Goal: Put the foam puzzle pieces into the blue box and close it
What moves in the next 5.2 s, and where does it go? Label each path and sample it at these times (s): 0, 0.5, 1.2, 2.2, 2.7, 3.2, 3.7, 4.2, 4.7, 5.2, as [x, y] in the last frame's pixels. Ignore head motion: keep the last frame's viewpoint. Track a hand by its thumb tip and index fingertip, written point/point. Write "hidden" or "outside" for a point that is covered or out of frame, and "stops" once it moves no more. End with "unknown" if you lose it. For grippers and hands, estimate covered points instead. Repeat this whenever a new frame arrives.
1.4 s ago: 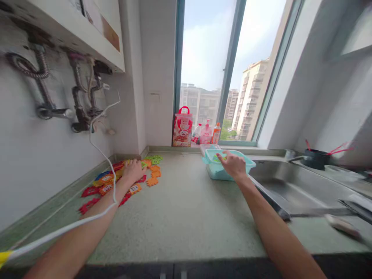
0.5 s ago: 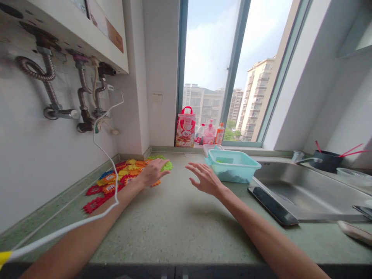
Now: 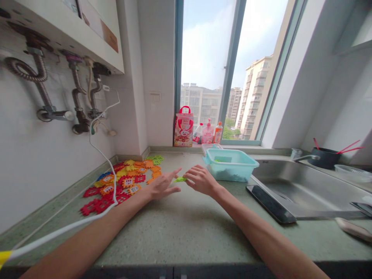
green foam puzzle piece: [181, 180] [221, 153] [219, 160] stops
green foam puzzle piece: [158, 159] [158, 159] [158, 159] [160, 157] [161, 157] [185, 178] [189, 180] [190, 181] [181, 194] [181, 196]
green foam puzzle pieces: [153, 160] [153, 160] [153, 160] [151, 158] [160, 159] [189, 185] [186, 197] [179, 195] [172, 188] [171, 188]
left hand: [180, 189]/[182, 170] [165, 177]/[162, 174] [157, 174]/[157, 175] [172, 157]/[159, 153] [179, 159]/[169, 157] [188, 199]/[192, 185] [182, 206]/[188, 202] [180, 203]/[183, 192] [168, 186]/[166, 179] [169, 195]/[165, 186]
right hand: [186, 178]/[185, 179] [222, 156]/[223, 149] [223, 158]/[221, 157] [186, 186]/[181, 181] [184, 184]/[180, 181] [192, 174]/[187, 170] [192, 184]/[188, 180] [192, 185]/[190, 179] [183, 199]/[184, 193] [184, 206]/[182, 196]

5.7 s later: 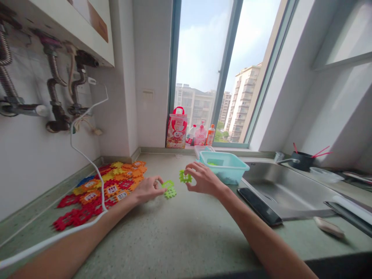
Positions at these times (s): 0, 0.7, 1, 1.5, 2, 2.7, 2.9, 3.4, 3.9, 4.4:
green foam puzzle piece: [185, 177] [213, 160] [213, 161] [213, 164] [213, 164] hidden hidden hidden hidden hidden
green foam puzzle pieces: [169, 188] [170, 191] [170, 194] [172, 194] [182, 176] [215, 163] [214, 163] stops
left hand: [166, 190]/[162, 186] [169, 196]/[164, 190] [168, 199]/[166, 192] [167, 202]/[169, 190] [169, 202]/[168, 185] [169, 200]/[167, 194] [166, 199]/[167, 193] [133, 169]/[132, 166] [138, 176]/[135, 170] [146, 177]/[142, 168]
right hand: [188, 183]/[184, 176] [210, 161]/[214, 157] [202, 164]/[200, 157] [172, 204]/[170, 191] [182, 181]/[181, 175] [210, 161]/[215, 161] [196, 168]/[195, 165] [179, 195]/[175, 189] stops

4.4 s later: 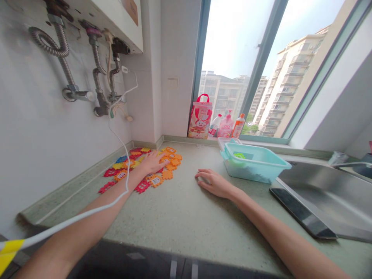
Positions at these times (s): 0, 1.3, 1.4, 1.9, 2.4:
orange foam puzzle pieces: [166, 174] [183, 177] [184, 176] [186, 180] [191, 181]
left hand: [169, 162]/[166, 154] [186, 189]/[182, 187] [187, 189]/[185, 187] [182, 177]/[186, 175] [186, 180]/[185, 177]
right hand: [200, 183]/[195, 179] [200, 184]/[195, 179] [200, 184]/[194, 177] [194, 190]/[185, 180] [197, 191]/[194, 185]

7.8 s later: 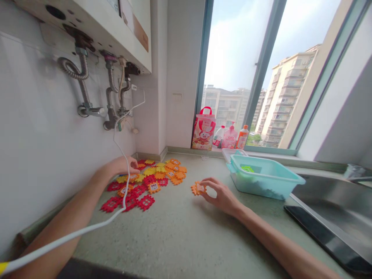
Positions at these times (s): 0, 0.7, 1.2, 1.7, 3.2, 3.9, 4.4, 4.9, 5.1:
orange foam puzzle piece: [153, 187] [153, 187] [155, 186] [163, 188] [173, 199] [193, 191] [197, 194] stops
left hand: [137, 171]/[134, 168] [149, 177]/[150, 171] [155, 192]/[153, 183] [162, 195]/[164, 187] [172, 207]/[174, 198] [198, 200]/[194, 192] [173, 188]/[173, 183] [124, 190]/[122, 185] [124, 189]/[120, 191]

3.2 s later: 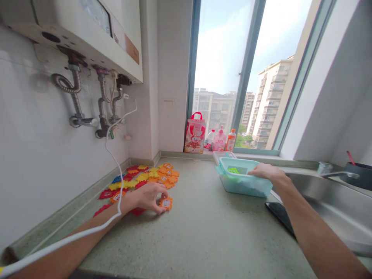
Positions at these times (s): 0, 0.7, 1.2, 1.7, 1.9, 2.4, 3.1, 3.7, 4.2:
orange foam puzzle piece: [166, 203] [184, 194] [188, 197] [189, 197] [189, 196] [189, 196] [195, 184] [193, 190] [207, 142]
orange foam puzzle piece: hidden hidden hidden hidden [115, 195] [146, 181] [192, 188] [193, 192] [208, 144]
left hand: [163, 210]/[166, 202] [188, 202]/[185, 195] [165, 192]/[165, 188] [117, 197]/[115, 192] [117, 196]/[113, 198] [152, 183]/[150, 183] [191, 196]/[192, 196] [170, 175]/[162, 176] [180, 187]/[174, 175]

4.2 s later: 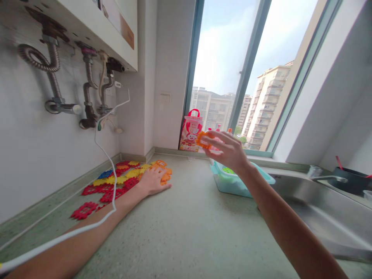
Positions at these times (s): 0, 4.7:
orange foam puzzle piece: [203, 139] [240, 174]
orange foam puzzle piece: [203, 142] [240, 174]
left hand: [172, 186]/[167, 173] [149, 177]/[139, 172]
right hand: [208, 149]/[203, 143] [193, 186]/[185, 185]

